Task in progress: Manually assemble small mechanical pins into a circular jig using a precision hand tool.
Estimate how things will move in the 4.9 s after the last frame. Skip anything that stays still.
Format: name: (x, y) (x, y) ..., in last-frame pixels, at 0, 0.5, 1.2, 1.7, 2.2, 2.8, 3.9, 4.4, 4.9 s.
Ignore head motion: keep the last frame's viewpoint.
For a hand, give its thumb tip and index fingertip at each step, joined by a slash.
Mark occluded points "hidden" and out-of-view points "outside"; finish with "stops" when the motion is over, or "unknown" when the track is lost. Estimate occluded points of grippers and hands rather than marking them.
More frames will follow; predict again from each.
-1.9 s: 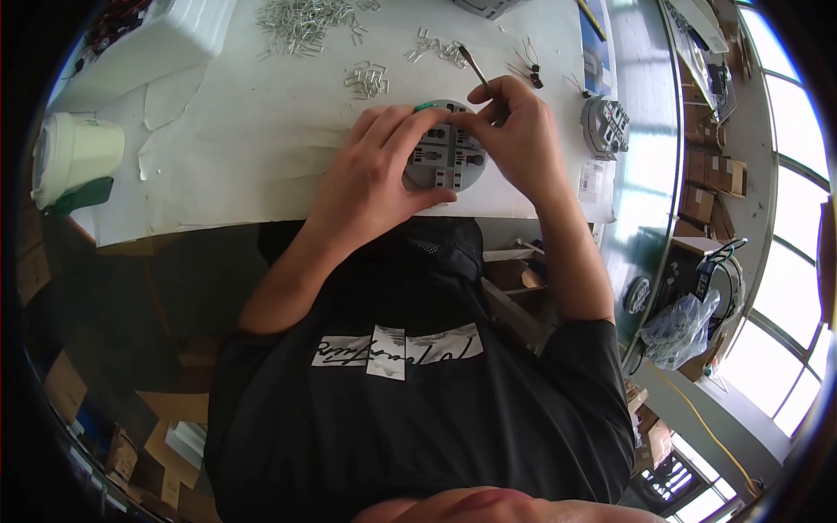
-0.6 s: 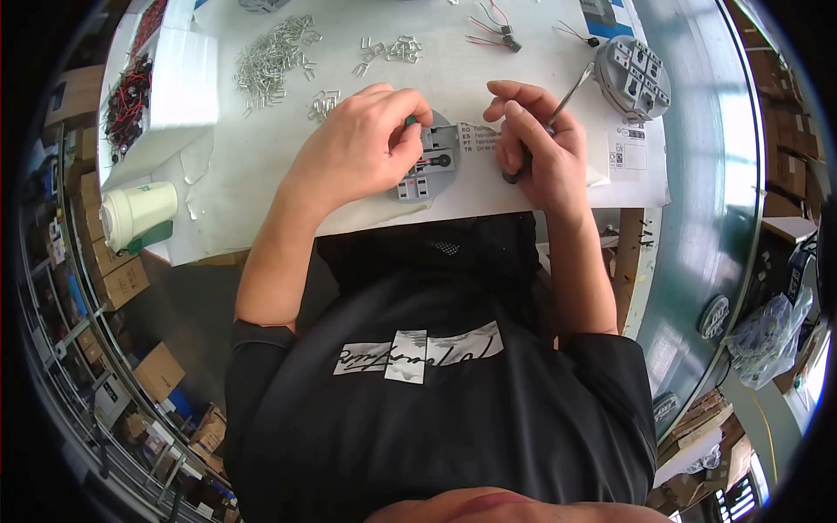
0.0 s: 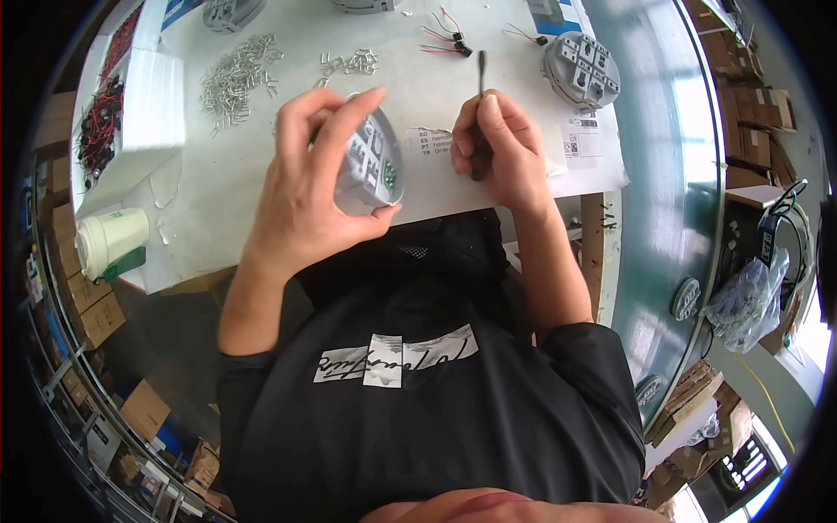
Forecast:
flat screwdriver: (481, 111) (414, 166) (398, 164) (382, 165) (388, 163) (412, 175) (689, 104) (656, 96) (604, 89)
round gray socket plate: (369, 160) (394, 158) (405, 153) (406, 151) (413, 149) (411, 149) (634, 39) (696, 83) (696, 156)
left hand: (397, 203)/(389, 106) (390, 212)/(348, 117) (398, 208)/(351, 119) (404, 207)/(349, 119) (404, 208)/(348, 119) (365, 197)/(343, 134) (340, 156)/(351, 140) (343, 163)/(352, 146) (346, 165)/(351, 146)
right hand: (486, 99)/(459, 123) (416, 168)/(443, 171) (405, 167)/(440, 170) (395, 172)/(432, 172) (401, 167)/(440, 169) (395, 195)/(417, 171) (677, 100)/(685, 104) (705, 89)/(700, 100) (594, 105)/(597, 95)

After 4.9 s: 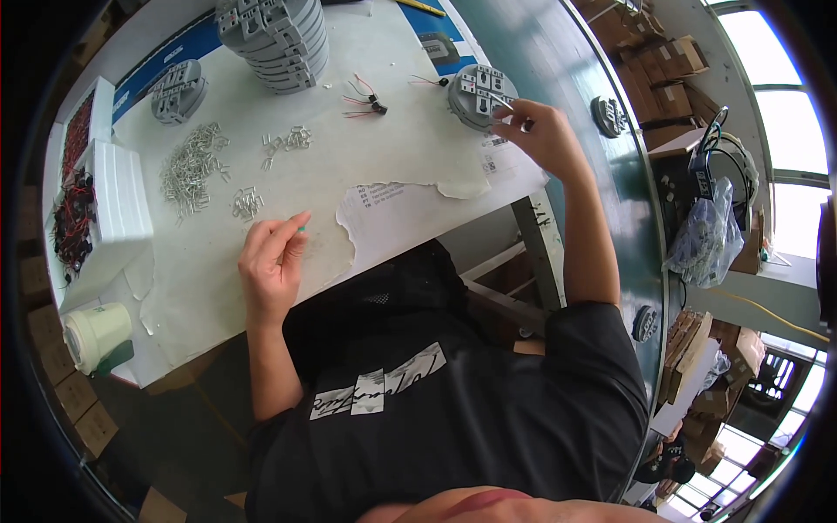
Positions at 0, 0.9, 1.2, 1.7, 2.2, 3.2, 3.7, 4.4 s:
flat screwdriver: (510, 109) (450, 63) (445, 138) (407, 196) (372, 215) (269, 108) (347, 136) (358, 178)
round gray socket plate: (483, 94) (350, 210) (320, 221) (320, 221) (336, 212) (331, 219) (329, 224) (329, 226)
small black component with wires: (443, 81) (405, 131) (389, 153) (345, 223) hidden hidden hidden hidden
left hand: (303, 231)/(305, 213) (349, 255)/(334, 197) (330, 242)/(302, 196) (337, 236)/(336, 231) (344, 232)/(331, 201) (358, 253)/(322, 200) (349, 260)/(310, 205) (349, 259)/(312, 207)
right hand: (505, 126)/(505, 115) (451, 73)/(458, 64) (401, 155)/(397, 140) (358, 227)/(352, 208) (382, 214)/(372, 205) (276, 124)/(289, 111) (335, 176)/(347, 153) (350, 189)/(344, 179)

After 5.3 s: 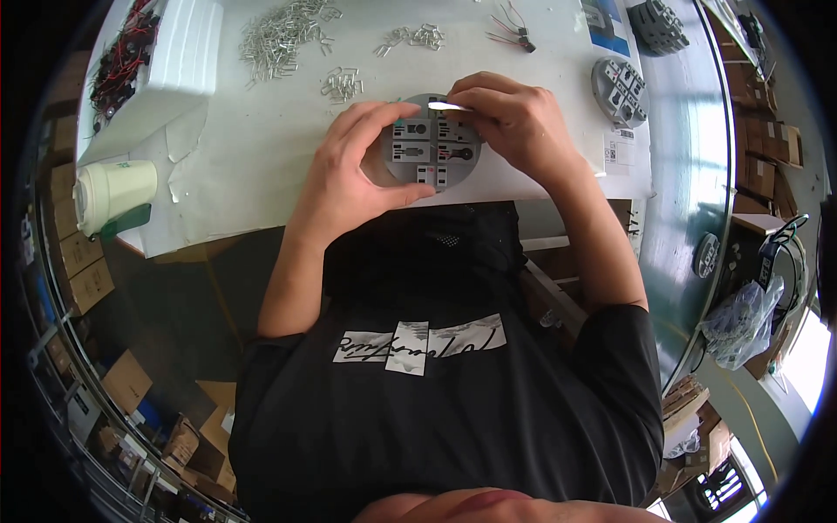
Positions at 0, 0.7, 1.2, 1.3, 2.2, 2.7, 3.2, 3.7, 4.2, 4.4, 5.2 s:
flat screwdriver: (458, 109) (552, 132) (554, 113) (538, 107) (448, 145) (437, 139) (445, 144) (421, 164) (495, 87) (520, 63) (593, 3)
round gray socket plate: (432, 143) (450, 146) (450, 133) (446, 134) (419, 138) (412, 135) (415, 140) (442, 129) (716, 164) (724, 189) (724, 189)
short stack of gray socket plates: (660, 26) (660, 26) (660, 26) (660, 26) (660, 26) (660, 26) (660, 26) (660, 26) (660, 26) (660, 26) outside
left hand: (423, 183)/(415, 108) (448, 121)/(444, 89) (451, 187)/(464, 100) (442, 187)/(429, 103) (441, 193)/(409, 97) (449, 190)/(408, 101) (447, 195)/(409, 101) (395, 152)/(400, 114) (374, 131)/(386, 116) (366, 129)/(377, 116) (381, 131)/(388, 117)
right hand: (466, 109)/(454, 101) (578, 88)/(541, 73) (567, 92)/(533, 114) (548, 93)/(524, 124) (455, 147)/(486, 164) (446, 148)/(480, 165) (454, 150)/(491, 166) (430, 182)/(448, 153) (722, 161)/(732, 177) (690, 140)/(713, 131) (585, 9)/(599, 4)

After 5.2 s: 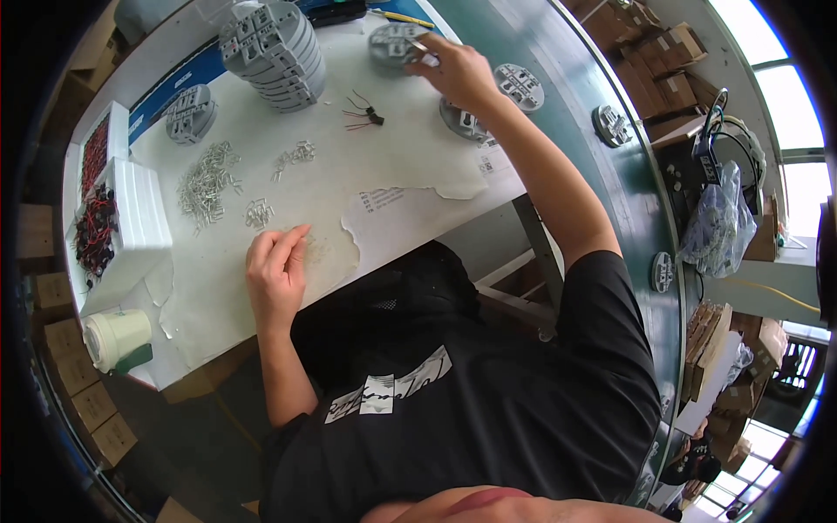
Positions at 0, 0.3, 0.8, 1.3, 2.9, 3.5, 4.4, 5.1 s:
flat screwdriver: (424, 50) (528, 69) (394, 209) (411, 101) (368, 254) (289, 148) (308, 128) (329, 151)
short stack of gray socket plates: (399, 47) (392, 63) stops
round gray socket plate: (518, 88) (519, 94) (327, 218) (317, 237) (319, 230) (316, 235) stops
small black component with wires: (378, 120) (378, 120) (378, 120) (396, 119) hidden hidden hidden hidden
left hand: (303, 239)/(304, 226) (302, 243)/(300, 230) (332, 258)/(294, 211) (356, 265)/(315, 206) (348, 253)/(308, 204) (358, 254)/(309, 203) (352, 256)/(303, 205) (347, 258)/(303, 210)
right hand: (419, 60)/(430, 47) (512, 89)/(520, 88) (398, 184)/(383, 183) (397, 129)/(403, 114) (382, 239)/(360, 223) (288, 171)/(291, 162) (311, 163)/(314, 147) (333, 188)/(335, 165)

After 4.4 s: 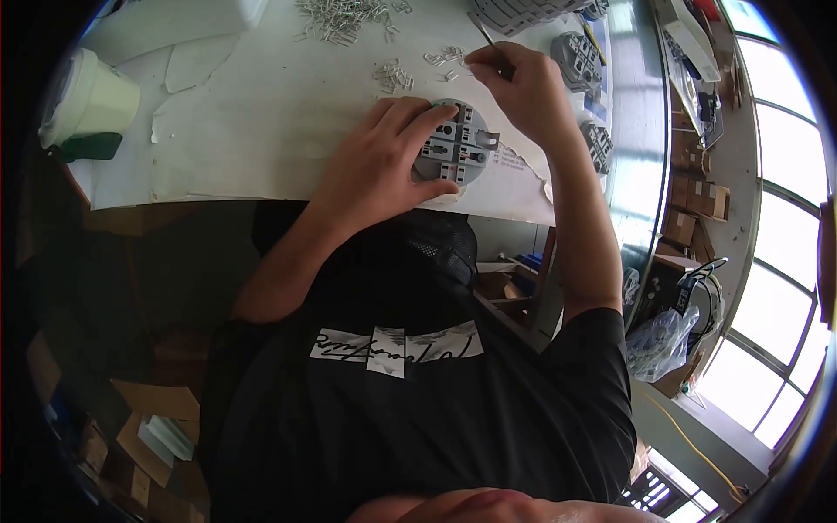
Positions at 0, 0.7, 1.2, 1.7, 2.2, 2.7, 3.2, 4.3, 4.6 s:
flat screwdriver: (494, 50) (490, 81) (473, 170) (463, 169) (564, 168) (475, 162) (458, 164) stops
round gray socket plate: (449, 144) (465, 144) (486, 136) (538, 152) (562, 161) (526, 161) (505, 150) (500, 149) (498, 154)
left hand: (447, 185)/(455, 108) (439, 183)/(448, 111) (435, 136)/(441, 88) (452, 124)/(463, 104) (445, 183)/(496, 114) (431, 196)/(452, 100) (435, 199)/(453, 107) (448, 204)/(451, 110) (441, 203)/(453, 109)
right hand: (472, 76)/(477, 66) (469, 113)/(478, 95) (472, 152)/(485, 123) (461, 154)/(481, 126) (582, 151)/(543, 144) (485, 168)/(497, 181) (472, 169)/(484, 182) (463, 161)/(479, 180) (465, 168)/(483, 191)

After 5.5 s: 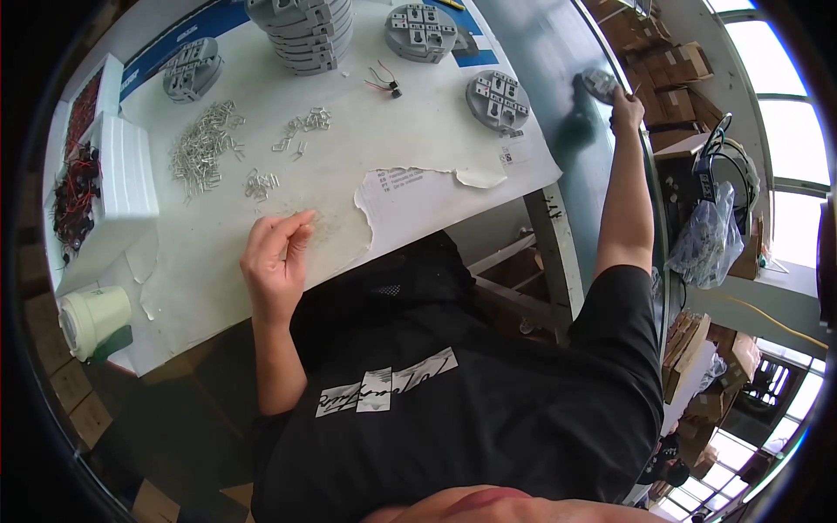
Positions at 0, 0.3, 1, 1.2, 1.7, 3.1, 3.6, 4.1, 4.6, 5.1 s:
flat screwdriver: (510, 128) (544, 112) (407, 81) (414, 84) (403, 152) (421, 184) (373, 212) (365, 215) (384, 224) (395, 207)
round gray socket plate: (498, 101) (498, 101) (347, 207) (336, 209) (318, 225) (318, 225) (330, 222) (332, 227) (329, 218) (329, 214)
round gray socket plate: (602, 86) (542, 177) stops
small black component with wires: (396, 93) (396, 93) (390, 93) (378, 109) (338, 189) (356, 208) (365, 230) (366, 224) (367, 218) (368, 212)
left hand: (308, 228)/(305, 215) (305, 230)/(302, 215) (356, 250)/(329, 197) (349, 240)/(314, 193) (329, 205)/(315, 198) (336, 221)/(336, 218) (332, 230)/(328, 223) (359, 254)/(329, 210) (360, 244)/(317, 192) (364, 247)/(319, 191)
right hand: (610, 84)/(614, 89) (527, 105)/(527, 99) (392, 101)/(390, 86) (384, 116)/(382, 107) (352, 192)/(344, 173) (369, 212)/(365, 193) (381, 229)/(375, 216) (383, 223)/(381, 215) (392, 220)/(381, 215) (384, 214)/(383, 205)

